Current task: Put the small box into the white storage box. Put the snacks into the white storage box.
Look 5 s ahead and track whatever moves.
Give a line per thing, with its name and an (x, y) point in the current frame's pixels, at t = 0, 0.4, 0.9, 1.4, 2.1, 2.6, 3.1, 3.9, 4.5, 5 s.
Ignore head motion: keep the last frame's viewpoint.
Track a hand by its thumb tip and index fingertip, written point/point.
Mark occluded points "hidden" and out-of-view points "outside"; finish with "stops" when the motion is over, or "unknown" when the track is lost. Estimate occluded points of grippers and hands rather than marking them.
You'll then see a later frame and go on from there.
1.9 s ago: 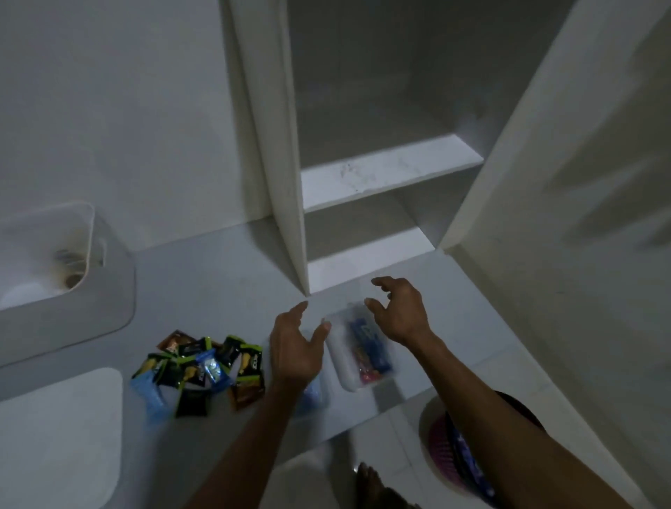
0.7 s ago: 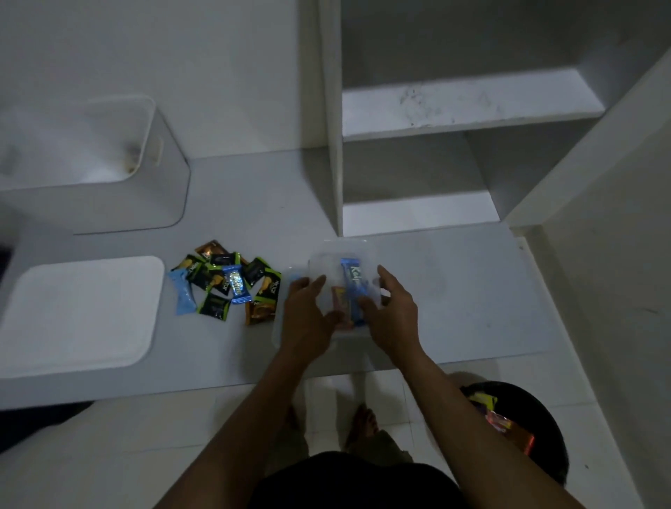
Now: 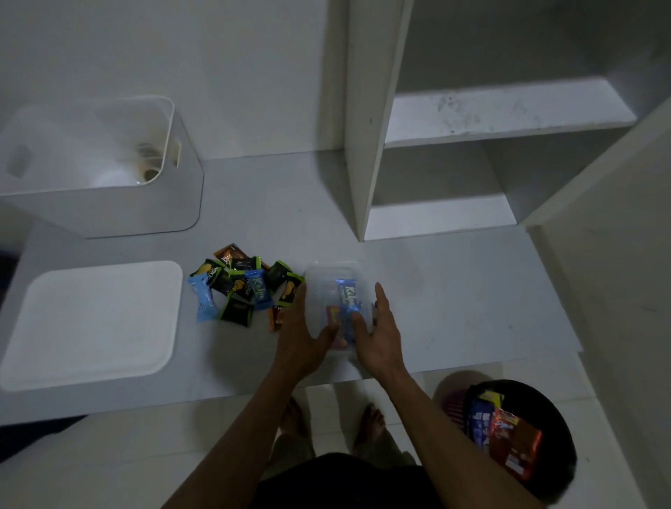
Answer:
small clear box with blue and red snacks: (339, 304) (339, 306) (232, 305) outside outside (78, 168) (92, 173) (100, 168) stops
small clear box with blue snacks: hidden hidden hidden outside outside (2, 149) hidden hidden hidden hidden
handful of shiny blue and dark snack packets: (273, 294) (273, 294) (273, 294) (273, 294) (273, 294) (273, 294) (273, 294) (273, 294) (273, 294) (268, 278)
left hand: (333, 324)/(303, 285) (334, 315)/(305, 281) (221, 308)/(188, 281) outside outside (54, 165)/(42, 147) (75, 177)/(54, 153) outside (151, 293)/(137, 267) (241, 287)/(231, 273)
right hand: (352, 308)/(377, 283) (357, 314)/(374, 287) (254, 302)/(272, 264) outside/(9, 285) outside (71, 165)/(101, 144) (86, 180)/(120, 156) (6, 168)/(37, 131) (233, 268)/(268, 247) (256, 282)/(268, 261)

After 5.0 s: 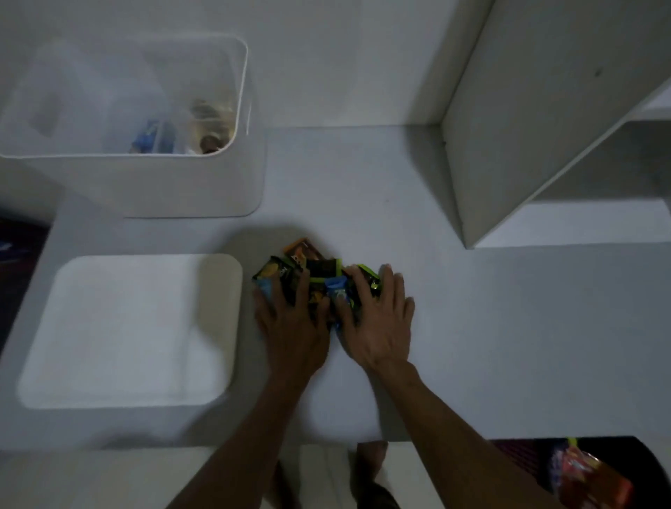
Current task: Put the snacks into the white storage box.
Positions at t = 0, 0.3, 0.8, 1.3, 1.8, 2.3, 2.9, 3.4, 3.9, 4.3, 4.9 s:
handful of light blue and black snack packets: (291, 297) (292, 303) (294, 308) (300, 315) (301, 309) (204, 200) (66, 45) hidden hidden hidden hidden
handful of shiny blue and dark snack packets: (351, 289) (356, 296) (348, 294) (350, 303) (354, 299) (333, 167) (125, 10) (147, 72) hidden hidden hidden
handful of brown and black-green snack packets: (290, 261) (290, 261) (290, 261) (290, 261) (290, 261) (290, 261) (290, 261) (290, 261) (290, 261) (290, 261) (304, 248)
handful of black-green snack packets: (324, 270) (324, 270) (324, 270) (324, 270) (324, 270) (324, 270) (324, 270) (324, 270) (324, 270) (324, 270) (341, 255)
left hand: (321, 299)/(303, 276) (312, 308)/(293, 281) (315, 315)/(299, 295) (314, 316)/(306, 298) (311, 314)/(299, 291) (209, 197)/(173, 161) (60, 24)/outside (100, 62)/(106, 62) (66, 75)/(78, 74) (244, 236)/(244, 217) (315, 263)/(308, 242)
right hand: (342, 296)/(355, 267) (351, 307)/(358, 285) (341, 302)/(350, 282) (343, 303)/(357, 280) (346, 301)/(356, 274) (318, 159)/(347, 116) (114, 5)/outside (169, 63)/(176, 80) (221, 54)/(242, 57) (324, 222)/(342, 205) (342, 259)/(344, 251)

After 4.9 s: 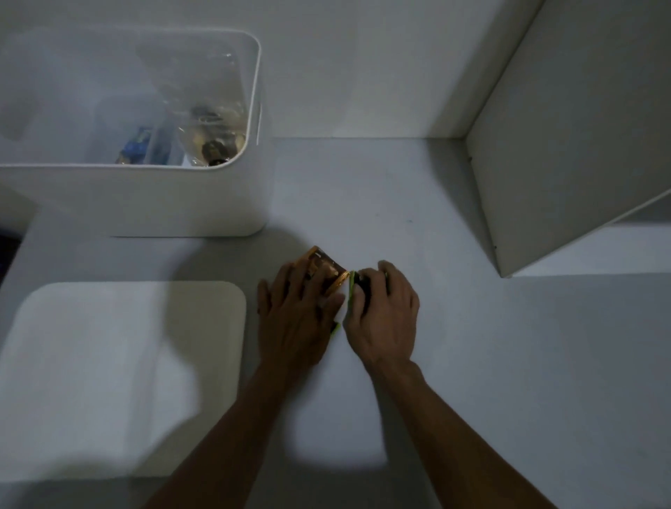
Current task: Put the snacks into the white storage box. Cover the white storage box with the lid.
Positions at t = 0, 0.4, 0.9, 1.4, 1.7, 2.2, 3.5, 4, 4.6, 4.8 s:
handful of brown and black-green snack packets: (318, 275) (314, 264) (323, 269) (303, 325) (214, 255) (90, 57) hidden hidden hidden hidden
handful of black-green snack packets: (361, 284) (382, 259) (379, 261) (372, 334) (313, 252) (168, 53) hidden hidden hidden hidden
white storage box lid: (115, 378) (115, 378) (115, 378) (115, 378) (115, 378) (115, 378) (115, 378) (115, 378) (69, 410) outside
left hand: (332, 294)/(322, 268) (338, 265)/(321, 260) (344, 266)/(327, 254) (316, 311)/(303, 300) (199, 218)/(185, 211) outside/(66, 12) (19, 409)/(5, 384) (33, 395)/outside (13, 424)/outside outside
right hand: (363, 289)/(364, 278) (369, 253)/(380, 256) (367, 251)/(387, 230) (355, 317)/(377, 285) (289, 225)/(325, 184) (134, 21)/(175, 14) (203, 384)/(227, 347) (190, 390)/(235, 358) (148, 428)/(223, 382) (74, 454)/(189, 392)

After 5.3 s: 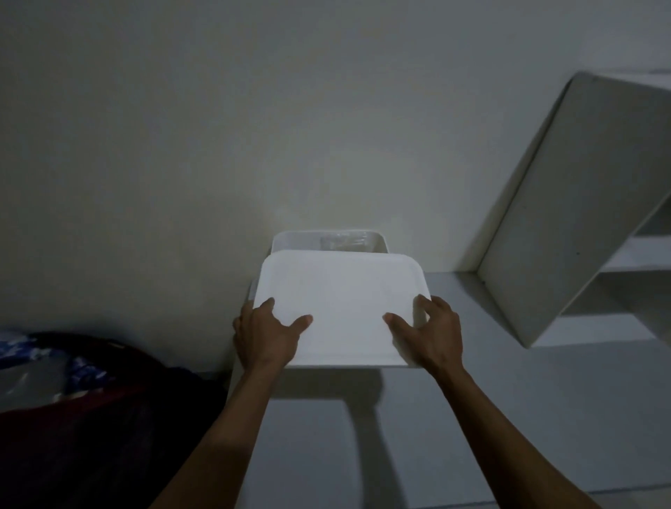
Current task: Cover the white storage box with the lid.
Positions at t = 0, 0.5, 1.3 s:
white storage box lid: (342, 306) (335, 259) (331, 256)
left hand: (310, 314)/(270, 299) (315, 269)/(278, 258) (312, 266)/(279, 258)
right hand: (388, 314)/(414, 310) (370, 265)/(395, 255) (363, 258)/(387, 249)

